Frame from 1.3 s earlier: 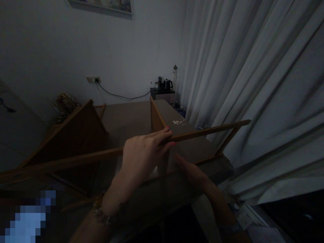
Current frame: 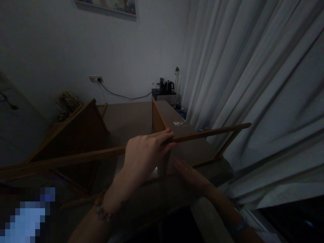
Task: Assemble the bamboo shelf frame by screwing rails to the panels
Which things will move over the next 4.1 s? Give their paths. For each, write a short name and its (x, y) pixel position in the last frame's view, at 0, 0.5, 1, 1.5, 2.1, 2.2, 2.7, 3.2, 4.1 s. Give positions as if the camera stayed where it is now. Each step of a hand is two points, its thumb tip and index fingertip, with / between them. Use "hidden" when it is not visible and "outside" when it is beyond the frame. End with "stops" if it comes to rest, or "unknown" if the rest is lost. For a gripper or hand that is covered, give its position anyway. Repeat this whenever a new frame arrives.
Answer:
small metal hex key: hidden hidden (183, 151) (175, 146) (174, 146) (177, 146) (177, 146) (175, 149) (178, 151)
right hand: (184, 174)/(172, 165) (193, 176)/(183, 169) (186, 154)/(177, 154) (176, 158)/(170, 154) (173, 159)/(166, 162) (182, 154)/(170, 163) (191, 146)/(178, 159) (183, 157)/(168, 165) (178, 158)/(179, 160)

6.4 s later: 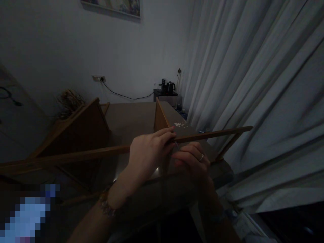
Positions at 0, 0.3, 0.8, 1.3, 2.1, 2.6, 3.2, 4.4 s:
right hand: (174, 162)/(174, 158) (174, 159)/(173, 159) (182, 160)/(177, 159) (183, 154)/(180, 147) (183, 159)/(172, 151) (182, 154)/(179, 144) (178, 160)/(172, 155) (188, 149)/(183, 145)

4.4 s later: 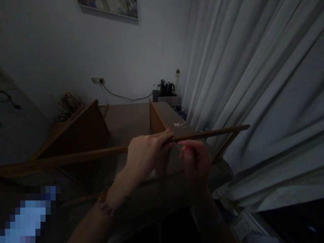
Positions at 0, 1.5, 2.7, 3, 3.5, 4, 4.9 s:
right hand: (186, 148)/(181, 145) (176, 161)/(178, 155) (184, 153)/(179, 146) (187, 151)/(186, 147) (180, 152)/(178, 169) (183, 161)/(180, 158) (195, 149)/(180, 151)

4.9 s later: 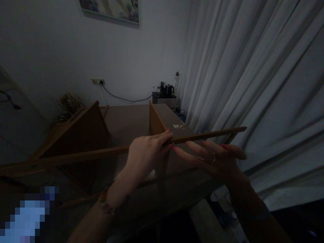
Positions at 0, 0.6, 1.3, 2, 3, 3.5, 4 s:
right hand: (194, 150)/(179, 152) (180, 153)/(183, 169) (180, 162)/(179, 161) (181, 150)/(178, 142) (180, 153)/(185, 156) (176, 155)/(180, 155) (178, 159)/(171, 153)

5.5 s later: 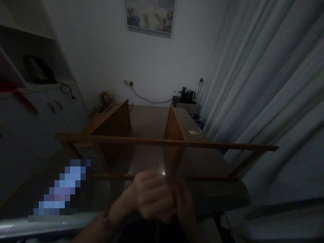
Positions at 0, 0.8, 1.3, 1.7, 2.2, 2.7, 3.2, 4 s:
left hand: (173, 193)/(162, 197) (159, 165)/(156, 161) (160, 169)/(157, 164) (160, 166)/(156, 161) (163, 168)/(160, 163) (171, 164)/(167, 173) (175, 172)/(173, 181) (169, 173)/(166, 181)
right hand: (178, 186)/(170, 184) (174, 201)/(171, 198) (166, 194)/(163, 193) (164, 193)/(161, 195) (162, 196)/(159, 198) (169, 189)/(167, 185) (172, 187)/(170, 188) (177, 184)/(174, 185)

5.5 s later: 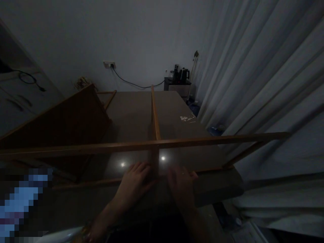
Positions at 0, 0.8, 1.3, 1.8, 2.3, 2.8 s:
bamboo shelf panel: (155, 132) (149, 130) (152, 131) (145, 128) (139, 125) (143, 127)
left hand: (154, 179)/(153, 171) (153, 181)/(153, 175) (154, 180)/(153, 174) (152, 170)/(137, 146) (154, 166)/(146, 157) (152, 171)/(146, 156)
right hand: (172, 168)/(171, 169) (170, 171)/(167, 173) (171, 171)/(167, 172) (169, 171)/(166, 173) (167, 171)/(165, 174) (158, 183)/(157, 187)

